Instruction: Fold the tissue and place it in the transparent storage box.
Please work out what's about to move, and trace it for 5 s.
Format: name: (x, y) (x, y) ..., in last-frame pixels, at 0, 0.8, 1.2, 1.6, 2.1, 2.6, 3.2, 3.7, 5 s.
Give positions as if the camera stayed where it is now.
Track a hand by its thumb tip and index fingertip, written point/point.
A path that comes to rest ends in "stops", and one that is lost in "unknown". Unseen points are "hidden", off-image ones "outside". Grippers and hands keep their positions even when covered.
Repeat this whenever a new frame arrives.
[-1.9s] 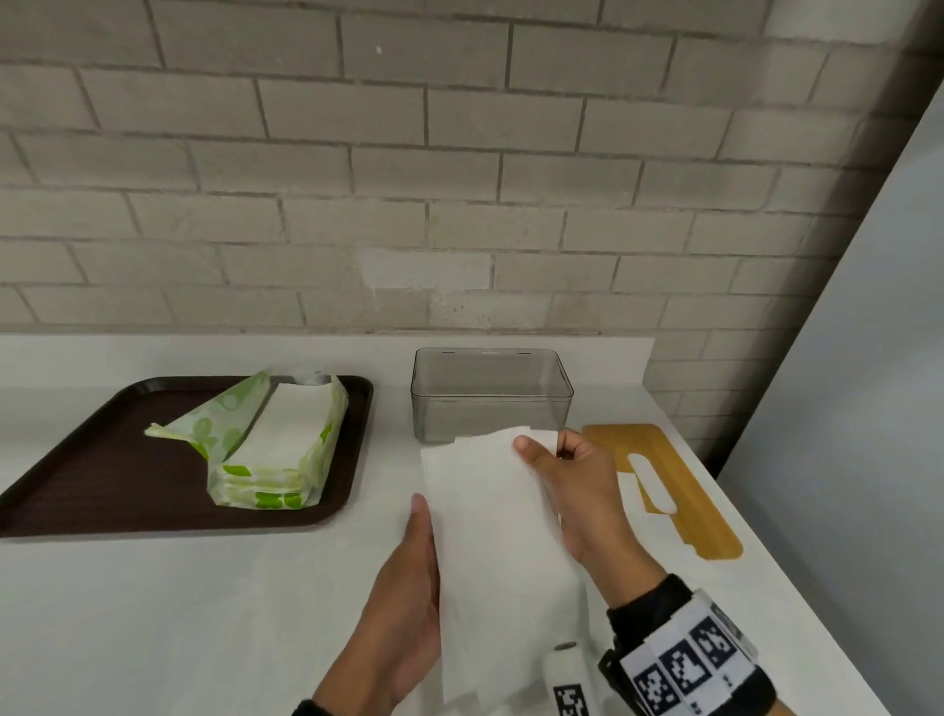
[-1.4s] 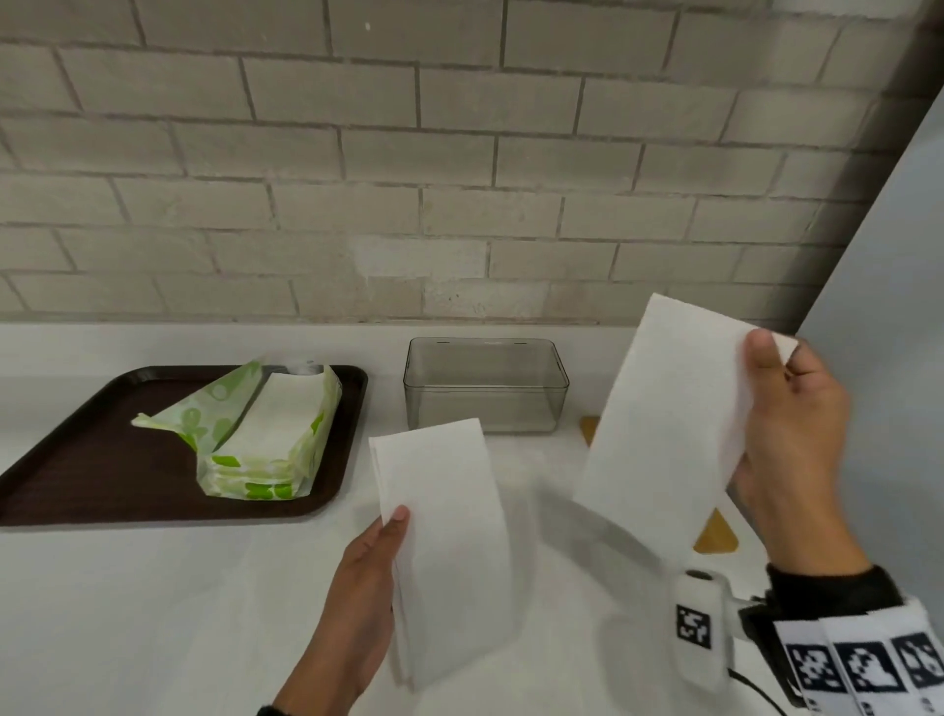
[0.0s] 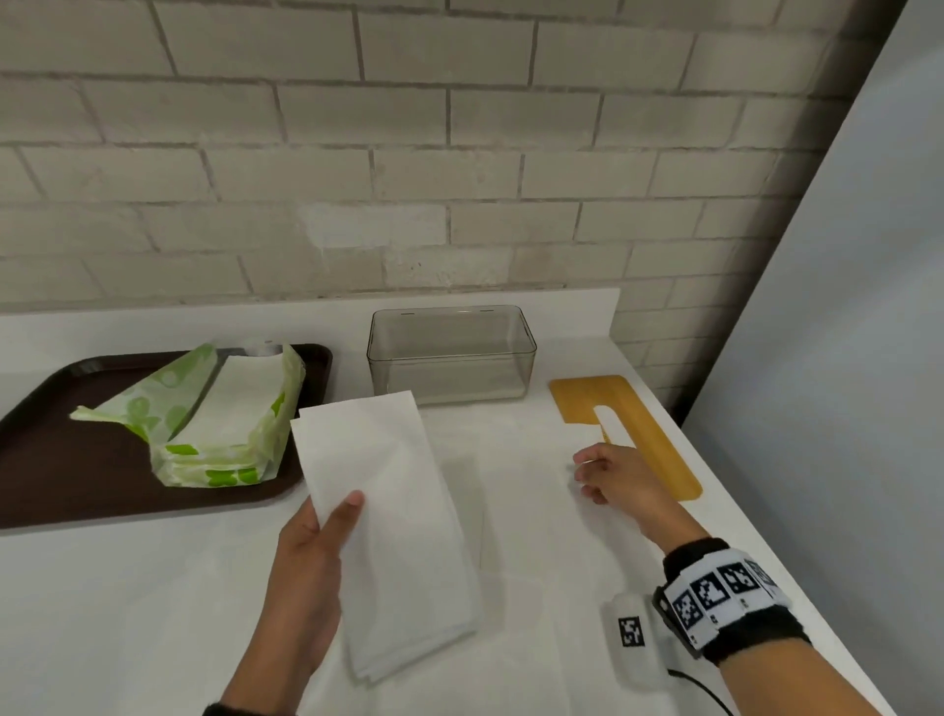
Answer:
stack of folded white tissues: (388, 531) (387, 540) (431, 548) (413, 523) (445, 439) (421, 492) (466, 495) (461, 485) (466, 437)
folded white tissue: (543, 524) (537, 565) (440, 538) hidden hidden hidden hidden hidden hidden
left hand: (358, 493)/(373, 474) (360, 486)/(382, 477) (386, 447)/(428, 459) (385, 463)/(394, 438) (427, 425)/(417, 391) (371, 429)/(358, 408) (383, 529)/(392, 488) (371, 509)/(384, 481) (436, 452)/(430, 424)
right hand: (585, 476)/(572, 466) (511, 437)/(508, 441) (419, 399)/(408, 409) (460, 438)/(492, 398) (470, 427)/(480, 384) (475, 542)/(470, 516) (535, 511)/(534, 463) (536, 477)/(542, 449) (496, 430)/(492, 409)

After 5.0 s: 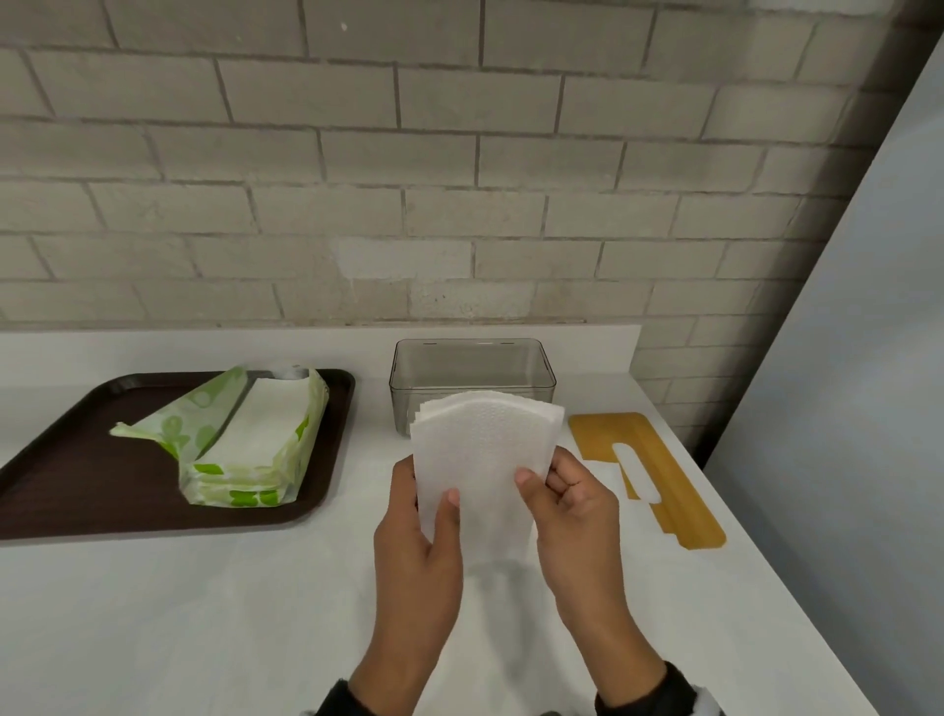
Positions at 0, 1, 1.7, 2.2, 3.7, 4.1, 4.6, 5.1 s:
stack of folded white tissues: (485, 472) (482, 484) (446, 538) (479, 535) (428, 572) (411, 588) (414, 597) (412, 603)
folded white tissue: hidden hidden hidden hidden (538, 563) (538, 563) (538, 563) (543, 523)
left hand: (455, 486)/(450, 458) (454, 501)/(451, 477) (417, 468)/(392, 443) (394, 538)/(407, 518) (420, 545)/(418, 528) (400, 560)/(401, 541) (400, 572)/(399, 551) (397, 575)/(396, 555)
right hand: (514, 467)/(512, 446) (501, 502)/(501, 468) (494, 590)/(483, 557) (553, 522)/(546, 501) (584, 519)/(589, 531) (536, 529)/(579, 501) (487, 504)/(520, 505) (539, 450)/(550, 464)

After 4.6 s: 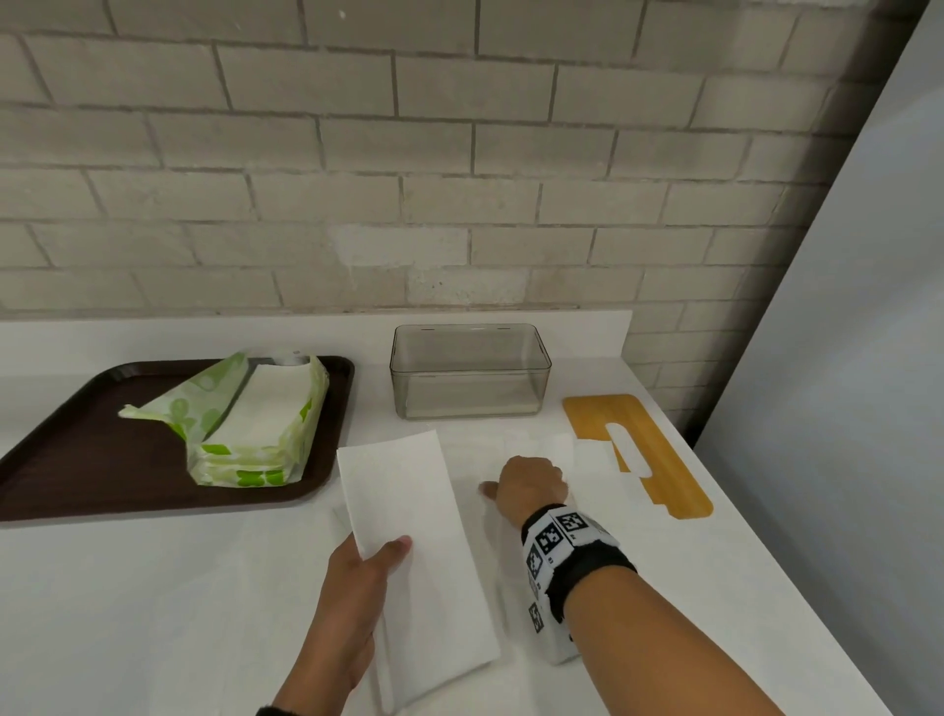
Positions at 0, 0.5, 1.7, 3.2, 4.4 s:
stack of folded white tissues: (420, 564) (419, 570) (471, 527) (492, 468) (483, 468)
folded white tissue: (519, 524) (543, 488) hidden hidden hidden
left hand: (407, 541)/(404, 522) (404, 542)/(402, 526) (375, 495)/(367, 466) (468, 466)/(467, 448) (463, 496)/(459, 445)
right hand: (486, 480)/(518, 482) (536, 426)/(547, 437) (539, 538)/(528, 519) (488, 473)/(500, 427) (498, 478)/(508, 441)

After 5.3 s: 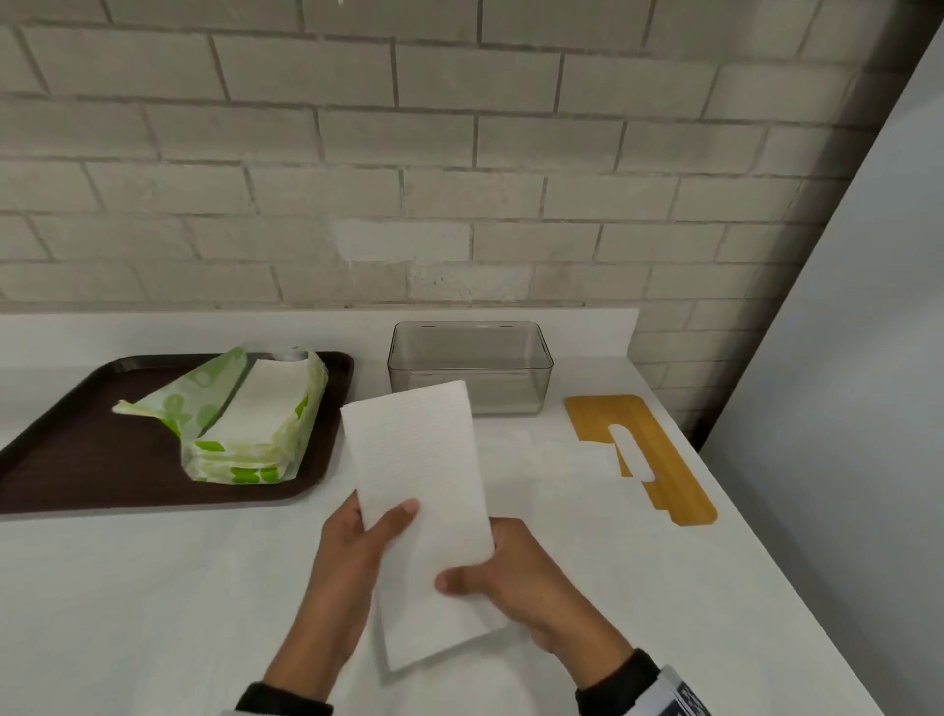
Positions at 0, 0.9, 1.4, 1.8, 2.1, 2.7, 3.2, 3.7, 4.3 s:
stack of folded white tissues: (425, 520) (358, 541) (402, 545) (433, 526) (446, 532) (462, 473) (450, 481) (468, 522) (472, 517)
folded white tissue: hidden (526, 556) (496, 445) (440, 511) hidden hidden hidden hidden hidden
left hand: (413, 500)/(408, 474) (337, 523)/(345, 506) (367, 499)/(382, 483) (379, 463)/(410, 459) (417, 485)/(418, 459) (448, 486)/(440, 458) (377, 478)/(356, 452) (378, 527)/(394, 503) (388, 515)/(399, 502)
right hand: (430, 585)/(425, 544) (512, 518)/(511, 501) (510, 383)/(495, 404) (473, 480)/(487, 524) (467, 478)/(486, 453) (462, 502)/(493, 448) (529, 500)/(528, 487) (537, 533)/(526, 509) (543, 510)/(539, 498)

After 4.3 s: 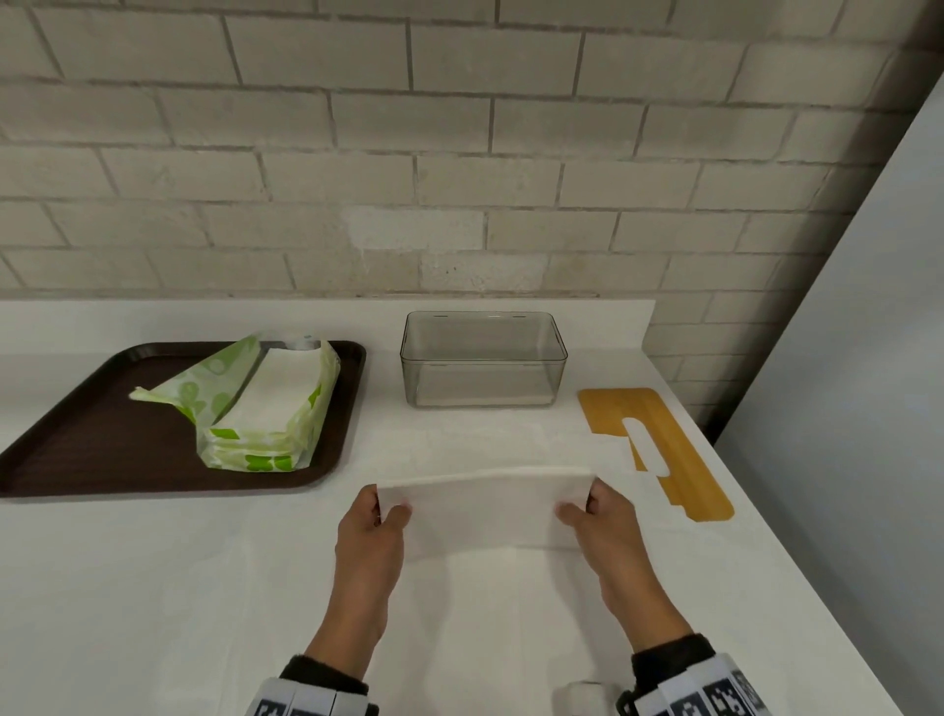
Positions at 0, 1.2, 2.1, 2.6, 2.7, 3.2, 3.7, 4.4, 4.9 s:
stack of folded white tissues: (485, 509) (503, 446) (659, 438) (646, 419) (638, 414) (506, 259) (464, 344) (480, 380) (480, 380)
stack of folded white tissues: hidden hidden (474, 564) (475, 544) (477, 540) (414, 510) (398, 514) (409, 553) (419, 560)
folded white tissue: hidden hidden hidden hidden hidden hidden hidden (585, 520) (553, 467)
left hand: (401, 506)/(413, 493) (475, 496)/(471, 443) (464, 507)/(421, 488) (463, 468)/(428, 457) (471, 530)/(438, 501) (386, 459)/(386, 436) (379, 508)/(382, 488) (382, 506)/(396, 493) (396, 483)/(406, 497)
right hand: (557, 504)/(553, 491) (505, 476)/(509, 444) (636, 456)/(657, 427) (631, 447)/(647, 421) (624, 445)/(642, 420) (542, 260)/(530, 244) (492, 360)/(488, 354) (544, 536)/(536, 500) (580, 402)/(569, 394)

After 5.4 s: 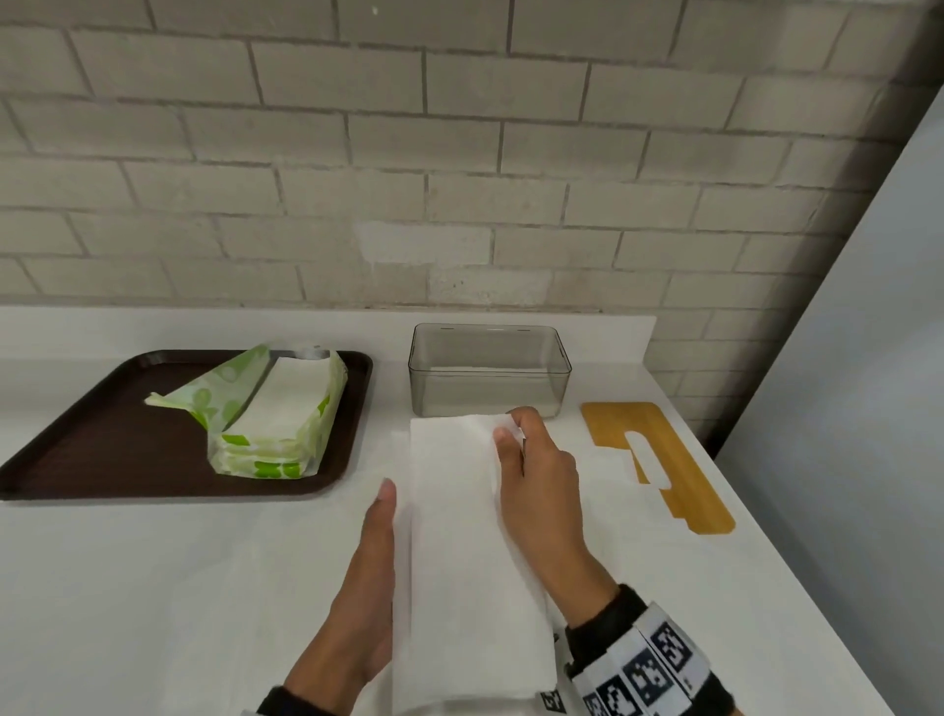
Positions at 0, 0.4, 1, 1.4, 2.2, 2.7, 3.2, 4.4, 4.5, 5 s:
stack of folded white tissues: (460, 576) (376, 581) (367, 596) (385, 577) (444, 562) (410, 569) (417, 558) (465, 517) (475, 500) (497, 535)
folded white tissue: hidden (531, 520) (531, 520) (538, 367) hidden hidden hidden hidden hidden hidden
folded white tissue: hidden hidden hidden hidden (560, 514) (560, 514) (481, 515) hidden hidden hidden
left hand: (408, 485)/(444, 488) (368, 548)/(367, 522) (353, 566)/(354, 544) (363, 526)/(380, 516) (424, 536)/(437, 514) (387, 543)/(401, 518) (380, 483)/(430, 497) (437, 460)/(413, 436) (412, 468)/(390, 443) (416, 526)/(431, 504)
right hand: (502, 425)/(499, 416) (549, 447)/(543, 432) (481, 466)/(492, 472) (570, 357)/(551, 318) (529, 445)/(533, 449) (515, 455)/(519, 456) (509, 435)/(505, 450) (506, 562)/(499, 538) (541, 528)/(534, 511) (555, 537)/(553, 505)

